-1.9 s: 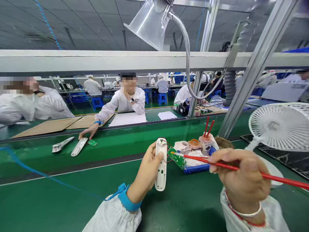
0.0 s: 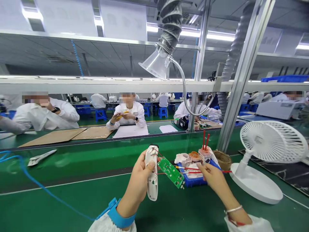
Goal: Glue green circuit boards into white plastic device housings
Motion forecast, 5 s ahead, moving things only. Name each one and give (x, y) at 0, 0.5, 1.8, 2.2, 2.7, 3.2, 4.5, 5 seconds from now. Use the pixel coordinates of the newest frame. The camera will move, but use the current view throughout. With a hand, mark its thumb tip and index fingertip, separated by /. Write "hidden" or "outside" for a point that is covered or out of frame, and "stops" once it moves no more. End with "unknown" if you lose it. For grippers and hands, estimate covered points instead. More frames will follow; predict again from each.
white housing with wired green circuit board: (152, 173) (149, 175) (156, 173) (158, 172) (156, 179) (156, 186) (161, 186) (167, 185)
left hand: (156, 158)/(154, 150) (152, 164)/(146, 152) (154, 177)/(164, 163) (153, 176)/(163, 164) (162, 174)/(166, 171) (158, 177)/(164, 182) (165, 176)/(162, 157) (162, 166)/(163, 157)
right hand: (195, 164)/(205, 176) (168, 169)/(158, 168) (157, 180)/(160, 171) (159, 175)/(160, 171) (161, 172)/(166, 170) (156, 180)/(164, 177) (162, 175)/(166, 170) (164, 174)/(166, 161)

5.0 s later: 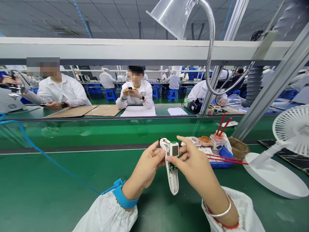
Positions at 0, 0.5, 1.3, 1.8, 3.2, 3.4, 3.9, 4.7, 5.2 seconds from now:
white housing with wired green circuit board: (171, 167) (170, 167) (166, 163) (163, 161) (161, 157) (160, 157) (159, 161) (160, 160) (159, 156)
left hand: (167, 148)/(169, 139) (166, 148)/(168, 138) (164, 148)/(168, 138) (170, 156)/(163, 142) (157, 144)/(162, 143) (159, 145)/(162, 143) (156, 146)/(162, 147) (162, 157)/(161, 145) (154, 145)/(154, 140)
right hand: (169, 155)/(173, 142) (168, 156)/(171, 141) (165, 157)/(167, 143) (167, 160)/(165, 146) (164, 163)/(164, 151) (163, 166)/(165, 156) (167, 173)/(172, 162) (166, 171)/(165, 161) (164, 164)/(162, 154)

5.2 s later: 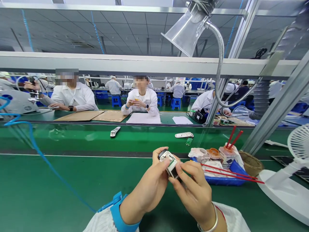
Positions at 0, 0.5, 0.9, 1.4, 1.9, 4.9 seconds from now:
white housing with wired green circuit board: (171, 168) (172, 167) (172, 172) (167, 179) (165, 168) (151, 133)
red-handled glue brush: (233, 177) (233, 177) (233, 177) (233, 177) (233, 177) (219, 159)
white housing with wired green circuit board: (184, 135) (184, 135) (184, 135) (184, 135) (184, 135) (130, 139)
left hand: (168, 155)/(166, 149) (176, 159)/(169, 146) (172, 154)/(161, 140) (171, 152)/(163, 142) (167, 149)/(160, 139) (136, 134)/(132, 135)
right hand: (176, 176)/(176, 165) (175, 173)/(173, 165) (172, 172)/(172, 163) (171, 170)/(169, 155) (165, 171)/(163, 161) (222, 173)/(218, 174)

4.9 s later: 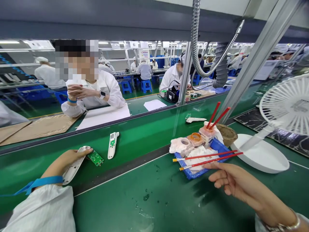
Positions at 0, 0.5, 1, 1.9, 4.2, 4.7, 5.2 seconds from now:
red-handled glue brush: (211, 161) (216, 155) (203, 138) (227, 171) hidden hidden (244, 165)
white housing with wired green circuit board: (75, 166) (81, 188) outside outside (96, 154) (105, 142) (91, 148)
white housing with wired green circuit board: (196, 120) (196, 120) (196, 120) (196, 120) (196, 120) (196, 120) (123, 152)
left hand: (91, 149)/(83, 153) (96, 162)/(95, 155) (129, 189)/(133, 171) (135, 213)/(133, 162) (97, 140)/(93, 137) (102, 132)/(98, 130) (130, 141)/(127, 141)
right hand: (210, 165)/(205, 166) (210, 159)/(211, 161) (191, 155)/(192, 154) (217, 190)/(234, 192) unknown

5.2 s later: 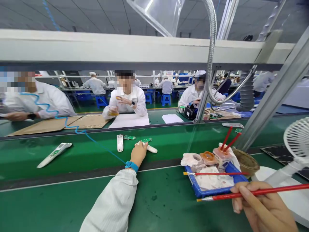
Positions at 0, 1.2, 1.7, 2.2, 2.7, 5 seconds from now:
red-handled glue brush: (256, 192) (264, 182) (249, 219) (257, 223) (252, 201) hidden
white housing with wired green circuit board: (148, 148) (136, 165) (133, 215) (125, 228) (130, 226) (127, 152)
left hand: (148, 145)/(145, 144) (144, 147)/(146, 149) (150, 169)/(154, 166) (147, 176)/(152, 170) (149, 179)/(154, 171) (153, 183)/(154, 194)
right hand: (243, 190)/(248, 190) (247, 176)/(260, 177) (206, 196)/(217, 208) (209, 197)/(213, 210) (219, 190)/(231, 197) unknown

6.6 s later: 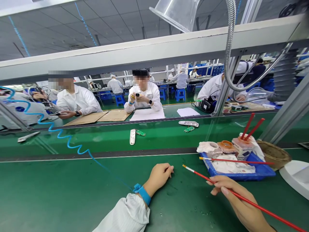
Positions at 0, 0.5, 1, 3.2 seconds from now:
red-handled glue brush: (239, 197) (239, 196) (239, 196) (278, 153)
white housing with wired green circuit board: (188, 123) (188, 123) (188, 123) (158, 168)
left hand: (172, 166)/(173, 175) (172, 166)/(173, 175) (172, 166)/(173, 174) (162, 147)/(162, 148)
right hand: (223, 189)/(217, 187) (222, 189)/(215, 186) (222, 189)/(214, 186) (286, 149)/(270, 145)

